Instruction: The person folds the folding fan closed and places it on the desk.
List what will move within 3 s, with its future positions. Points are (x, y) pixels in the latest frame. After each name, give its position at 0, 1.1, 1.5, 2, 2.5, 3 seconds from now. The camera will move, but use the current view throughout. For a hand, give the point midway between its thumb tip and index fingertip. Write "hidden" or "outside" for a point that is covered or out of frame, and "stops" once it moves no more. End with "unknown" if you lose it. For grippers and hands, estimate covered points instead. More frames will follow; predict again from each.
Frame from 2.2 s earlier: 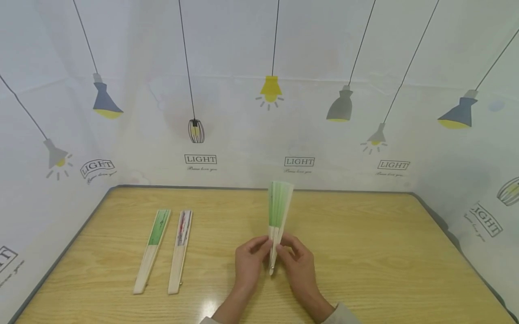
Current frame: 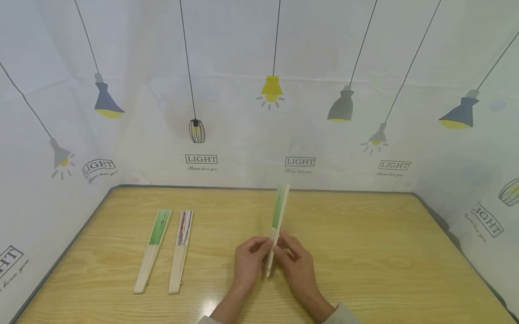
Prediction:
green and wooden folding fan: (277, 230) (256, 234) (234, 238) (218, 240) (211, 245) (208, 246)
left hand: (273, 236) (252, 240) (232, 243) (218, 244) (214, 247) (205, 239)
right hand: (276, 234) (262, 236) (239, 239) (224, 238) (217, 243) (217, 242)

